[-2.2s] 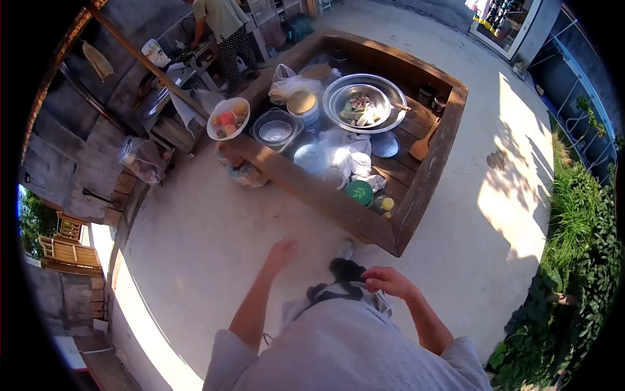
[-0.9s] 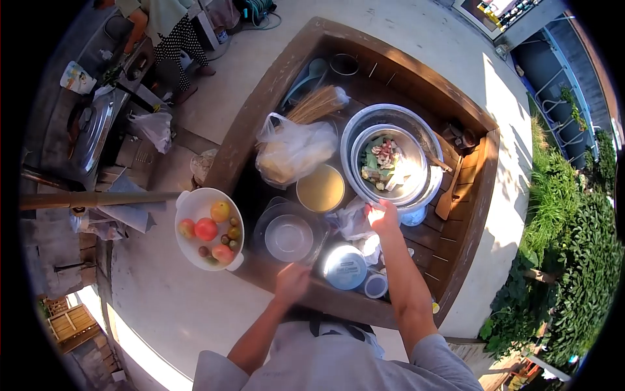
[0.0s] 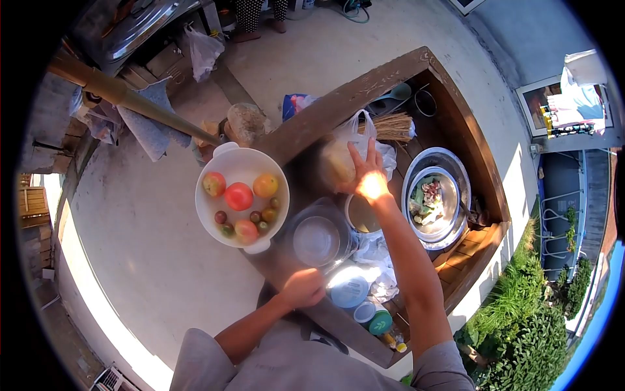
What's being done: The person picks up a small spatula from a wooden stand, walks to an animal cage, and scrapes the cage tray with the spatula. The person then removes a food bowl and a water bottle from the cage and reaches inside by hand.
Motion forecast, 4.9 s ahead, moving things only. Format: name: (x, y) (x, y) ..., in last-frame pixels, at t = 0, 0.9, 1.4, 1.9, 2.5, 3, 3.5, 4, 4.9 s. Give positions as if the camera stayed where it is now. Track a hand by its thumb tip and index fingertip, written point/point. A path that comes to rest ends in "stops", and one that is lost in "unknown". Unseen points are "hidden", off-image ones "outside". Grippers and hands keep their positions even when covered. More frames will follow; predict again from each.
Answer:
clear plastic container with a steel dish: (317, 239) (317, 239) (317, 239) (317, 238) (413, 279) (418, 309) (438, 313) (438, 311) (442, 316)
tub with light blue lid: (349, 287) (349, 287) (349, 287) (349, 287) (349, 287) (349, 287) (350, 288) (365, 276) (350, 283)
crumpled white wrapping: (374, 256) (374, 256) (374, 256) (374, 256) (374, 256) (374, 256) (374, 256) (374, 256) (390, 255)
translucent plastic bag of food: (353, 156) (358, 153) (367, 155) stops
left hand: (321, 286)/(325, 283) (324, 284)/(329, 281) (329, 285)/(335, 284) (332, 288)/(337, 288) (327, 301)/(335, 301) (338, 288)/(374, 274) (349, 296)/(378, 307) (363, 289)/(400, 279) (400, 286)/(405, 258)
right hand: (346, 184)/(356, 146) (369, 170)/(376, 155) (375, 219)/(385, 223) (349, 249)/(358, 242) (434, 293)/(435, 287) (429, 325)/(432, 322) (442, 331)/(445, 328) stops

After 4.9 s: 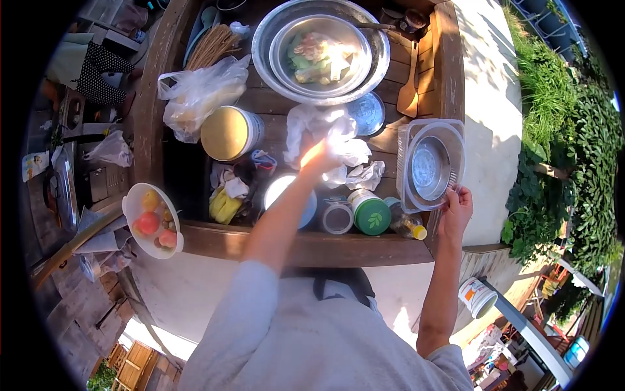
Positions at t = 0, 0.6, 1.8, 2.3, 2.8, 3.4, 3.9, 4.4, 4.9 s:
clear plastic container with a steel dish: (431, 166) (389, 147) (321, 169) stops
crumpled white wrapping: (327, 139) (404, 194) (347, 199) stops
translucent plastic bag of food: (201, 96) (201, 96) (190, 102) (218, 84) (205, 100) (221, 64) (214, 69) (182, 93) (183, 106)
left hand: (347, 165)/(333, 131) (415, 185)/(413, 165) (227, 217)/(225, 217) (225, 217)/(223, 220) (225, 219)/(222, 223) (223, 215)/(221, 213) (226, 212)/(224, 209) (228, 211)/(225, 209) (228, 216)/(226, 215)
right hand: (451, 189)/(455, 185) (414, 164)/(419, 160) (172, 140)/(154, 107) (191, 87)/(193, 79) (177, 117)/(179, 105) (214, 34)/(212, 42) (213, 36)/(207, 43) (163, 77)/(165, 85) (144, 144)/(134, 130)

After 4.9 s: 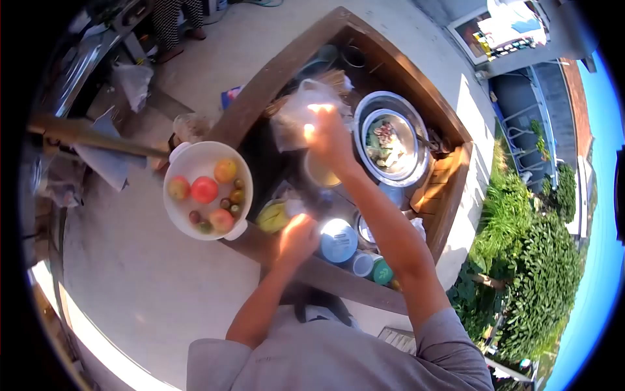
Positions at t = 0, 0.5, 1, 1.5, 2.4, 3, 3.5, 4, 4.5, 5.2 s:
small dark long-handled spatula: hidden hidden hidden (177, 189) (206, 188) (191, 219) (141, 326) (143, 339) (138, 377) outside
left hand: (314, 229)/(314, 228) (270, 312)/(270, 310) (214, 359)/(216, 357) (195, 346)/(197, 343) (248, 353)/(252, 353) (237, 346)/(242, 345) (244, 360)/(248, 356) (231, 386)/(232, 382) outside outside
right hand: (311, 128)/(315, 110) (341, 260)/(336, 255) (293, 334)/(290, 330) (211, 277)/(212, 275) (212, 176)/(209, 169) (197, 200)/(199, 199) (149, 303)/(150, 299) (144, 315)/(145, 314) (127, 352)/(126, 351) outside

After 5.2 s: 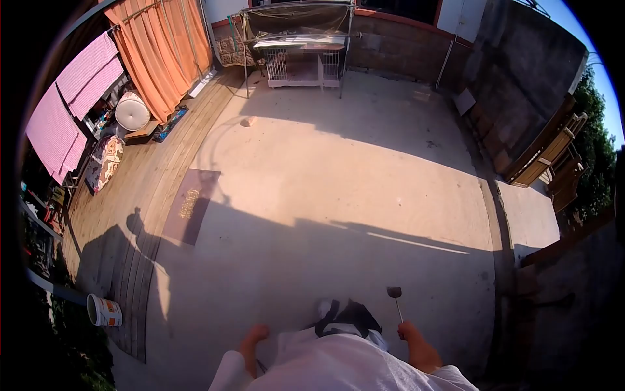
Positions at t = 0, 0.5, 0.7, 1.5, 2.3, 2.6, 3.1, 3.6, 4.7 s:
small dark long-handled spatula: (396, 298) (389, 215) (380, 174) (329, 94) (307, 61) (299, 63) (304, 63) (296, 53) (290, 67)
left hand: (269, 331)/(268, 331) (286, 216)/(285, 217) (282, 200)/(283, 204) (269, 94)/(270, 95) (262, 94)/(263, 96) (258, 81)/(258, 84) (262, 84)/(261, 87) (276, 56)/(273, 58) (283, 78)/(283, 79)
right hand: (399, 325)/(399, 328) (392, 240)/(392, 243) (387, 199)/(389, 199) (336, 111)/(337, 111) (316, 74)/(317, 75) (306, 74)/(307, 75) (311, 71)/(311, 73) (304, 60)/(305, 62) (298, 72)/(299, 73)

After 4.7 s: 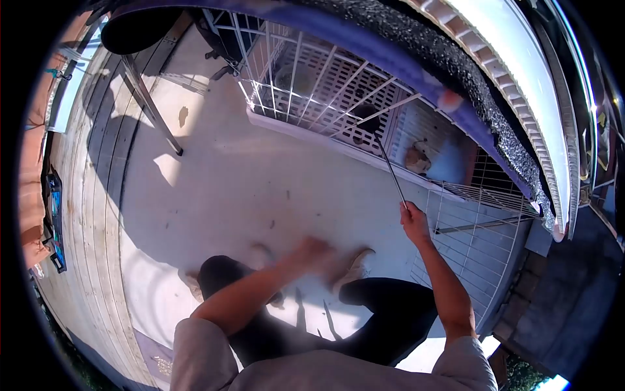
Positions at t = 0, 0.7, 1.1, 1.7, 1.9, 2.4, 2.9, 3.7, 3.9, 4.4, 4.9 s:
small dark long-handled spatula: (376, 137) (365, 99) (391, 138) (364, 94) (368, 84) (376, 62) (384, 103) (399, 113) (442, 123) (454, 132) (463, 138)
left hand: (326, 265)/(325, 259) (331, 223)/(331, 220) (342, 225)/(341, 220) (329, 223)/(329, 216) (327, 220)/(325, 213) (326, 220)/(326, 212) (329, 222)/(327, 214) (331, 221)/(331, 212) (331, 223)/(331, 214) (318, 230)/(319, 222) (330, 228)/(331, 219)
right hand: (402, 207)/(400, 208) (391, 156)/(391, 161) (411, 208)/(412, 215) (389, 138)/(389, 148) (370, 107)/(368, 114) (383, 91)/(385, 85) (403, 130)/(394, 121) (420, 188)/(421, 169) (438, 178)/(443, 166) (456, 132)/(461, 125) (463, 145)/(467, 137)

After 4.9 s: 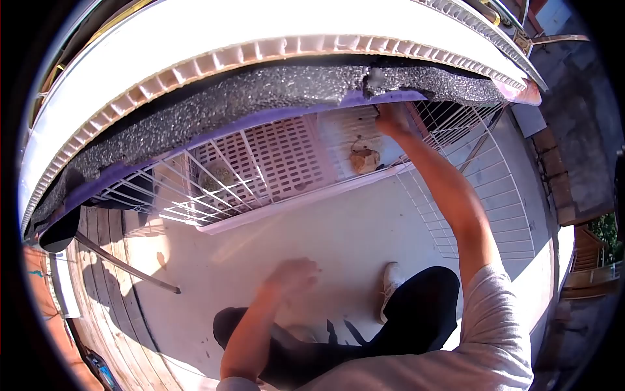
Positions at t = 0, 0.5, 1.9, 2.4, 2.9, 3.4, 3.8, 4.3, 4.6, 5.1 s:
small dark long-handled spatula: (375, 108) (360, 122) (353, 110) (342, 106) (329, 121) (337, 122) (344, 124) (342, 124) (305, 149) (325, 144)
left hand: (316, 280)/(313, 272) (317, 273)/(316, 264) (304, 276)/(301, 268) (307, 275)/(305, 266) (309, 270)/(307, 261) (308, 275)/(307, 270) (313, 266)/(314, 257) (301, 266)/(302, 257) (298, 263)/(298, 256) (288, 264)/(289, 258)
right hand: (380, 113)/(378, 104) (386, 149)/(380, 134) (379, 135)/(376, 127) (361, 126)/(362, 118) (388, 149)/(381, 133) (391, 118)/(391, 103) (396, 140)/(390, 124) (370, 125)/(371, 121) (337, 152)/(328, 144) (349, 138)/(353, 134)

